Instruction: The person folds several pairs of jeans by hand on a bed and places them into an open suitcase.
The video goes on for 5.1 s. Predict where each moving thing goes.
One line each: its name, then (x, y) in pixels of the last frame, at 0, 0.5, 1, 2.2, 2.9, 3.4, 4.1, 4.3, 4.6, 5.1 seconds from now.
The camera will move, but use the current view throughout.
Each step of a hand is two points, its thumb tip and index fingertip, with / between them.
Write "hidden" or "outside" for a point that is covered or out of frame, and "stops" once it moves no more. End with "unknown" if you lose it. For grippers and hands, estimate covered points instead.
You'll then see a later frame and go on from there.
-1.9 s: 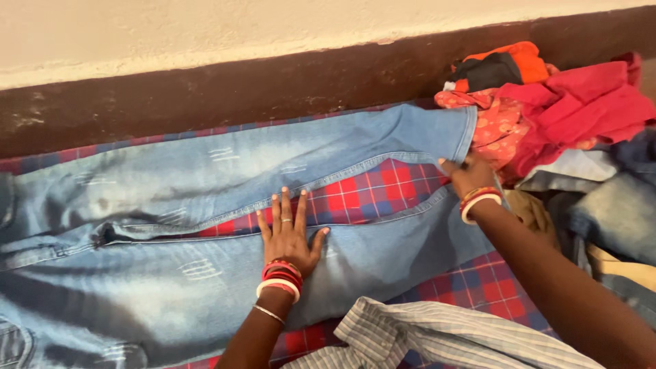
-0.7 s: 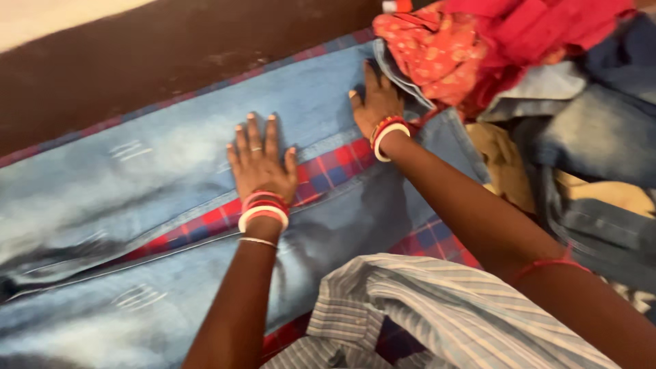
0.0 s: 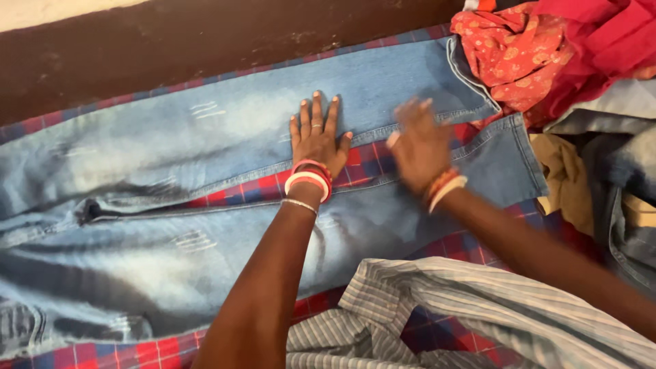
light blue faded jeans: (241, 215) (241, 215) (241, 215) (204, 150) (233, 129) (265, 195) (241, 252) (241, 257) (222, 266) (226, 261)
left hand: (350, 135)/(334, 97) (317, 254)/(296, 213) (223, 266)/(188, 230) outside outside/(2, 243) (20, 288)/(36, 296) outside outside outside (110, 268)/(48, 244)
right hand: (393, 140)/(400, 108) (377, 191)/(379, 151) (360, 245)/(351, 204) (426, 106)/(437, 64) (389, 122)/(357, 95) (435, 194)/(415, 171) (364, 207)/(349, 193) (290, 239)/(275, 218) (225, 250)/(203, 226) (206, 282)/(176, 255)

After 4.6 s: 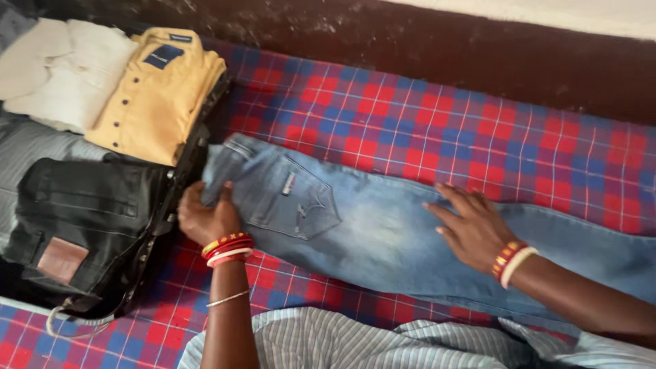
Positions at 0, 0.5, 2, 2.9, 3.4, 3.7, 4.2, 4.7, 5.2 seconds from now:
light blue faded jeans: (430, 241) (434, 239) (455, 242) (463, 244) (441, 234) (437, 230) (463, 241) (448, 229) (364, 209)
left hand: (232, 185)/(206, 185) (362, 197)/(335, 159) (587, 319)/(614, 269) (577, 309)/(620, 290) (571, 311)/(599, 286) (568, 308)/(595, 287) (630, 355)/(643, 278) (615, 346)/(629, 281) (492, 235)/(492, 236)
right hand: (439, 229)/(426, 202) (405, 247)/(392, 213) outside outside outside outside outside outside (517, 309)/(509, 259)

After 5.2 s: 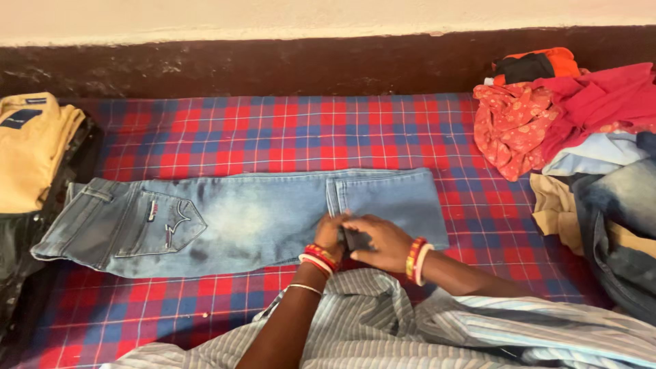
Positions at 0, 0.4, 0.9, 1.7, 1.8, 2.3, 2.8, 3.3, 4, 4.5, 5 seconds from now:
light blue faded jeans: (251, 220) (250, 221) (255, 221) (216, 220) (216, 220) (218, 218) (222, 222) (281, 214) (276, 205) (267, 204) (206, 117)
left hand: (347, 210)/(350, 211) (323, 215)/(310, 194) (328, 233)/(320, 211) (237, 208)/(256, 206) (226, 203)/(253, 203) (252, 211)/(241, 191) (251, 216)/(245, 197) (250, 223)/(243, 201) (225, 206)/(195, 201) (225, 209)/(195, 189) (231, 165)/(244, 125)
right hand: (352, 257)/(340, 220) (382, 237)/(377, 218) (416, 212)/(430, 203) (278, 202)/(285, 193) (260, 206)/(270, 195) (299, 202)/(306, 177) (316, 215)/(323, 206) (390, 176)/(396, 176) (259, 182)/(272, 154) (232, 201)/(231, 186) (348, 149)/(340, 154)

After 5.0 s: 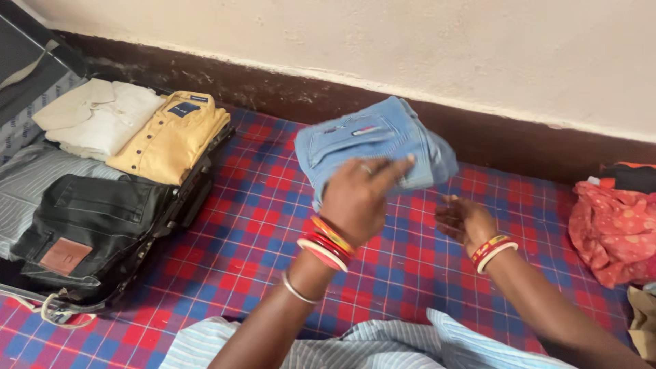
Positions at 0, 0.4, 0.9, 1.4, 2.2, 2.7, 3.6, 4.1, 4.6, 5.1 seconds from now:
light blue faded jeans: (371, 149) (362, 224) (358, 239) (360, 240) (82, 170) outside outside outside outside (15, 201)
left hand: (375, 191)/(406, 163) (407, 276)/(394, 264) (368, 260)/(350, 228) (342, 253)/(310, 245) (31, 180)/outside (53, 176)/outside (101, 172)/(54, 147) (73, 205)/(36, 176) (74, 214)/(36, 187) (75, 216)/(36, 188)
right hand: (453, 198)/(439, 200) (421, 226)/(418, 222) (385, 262)/(389, 231) (390, 260)/(402, 264) (110, 195)/(135, 183) (61, 283)/(48, 255) (55, 299)/(50, 261) (61, 251)/(59, 249) (92, 209)/(53, 182) (84, 212)/(54, 183)

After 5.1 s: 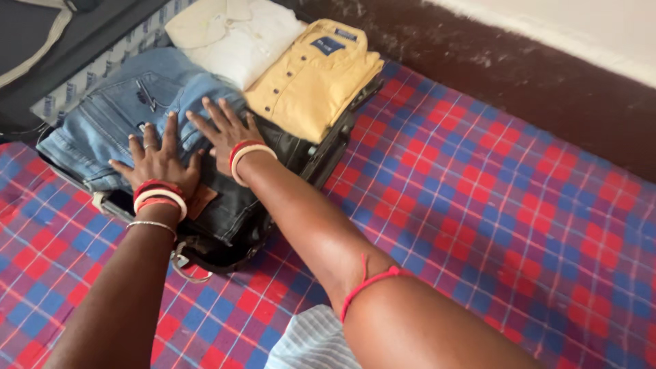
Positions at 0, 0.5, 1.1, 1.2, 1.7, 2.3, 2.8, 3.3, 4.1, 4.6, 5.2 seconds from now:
left hand: (203, 153)/(171, 111) (189, 180)/(157, 148) (588, 246)/(559, 186) outside outside outside outside outside (482, 282)/(478, 248) (599, 272)/(603, 259) (472, 236)/(480, 213)
right hand: (209, 149)/(188, 109) (263, 225)/(244, 194) outside outside outside outside outside outside outside outside outside

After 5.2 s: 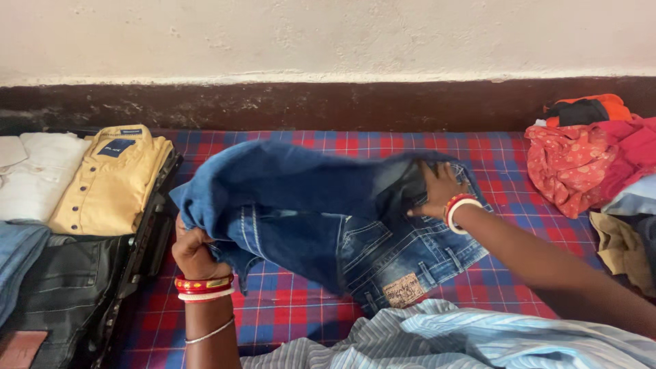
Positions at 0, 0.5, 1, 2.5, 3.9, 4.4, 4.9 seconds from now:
dark blue faded jeans: (333, 220) (340, 230) (364, 150) (367, 220) (429, 174) (456, 81) (441, 99)
left hand: (218, 232)/(212, 215) (205, 244)/(204, 199) (230, 141)/(238, 132) (244, 247)/(219, 235) (396, 106)/(408, 101) (399, 17)/outside (312, 124)/(260, 104)
right hand: (411, 213)/(418, 158) (409, 213)/(411, 163) (498, 136)/(493, 122) (434, 275)/(435, 268) (438, 193)/(486, 163) (389, 165)/(377, 159) (567, 90)/(595, 55)

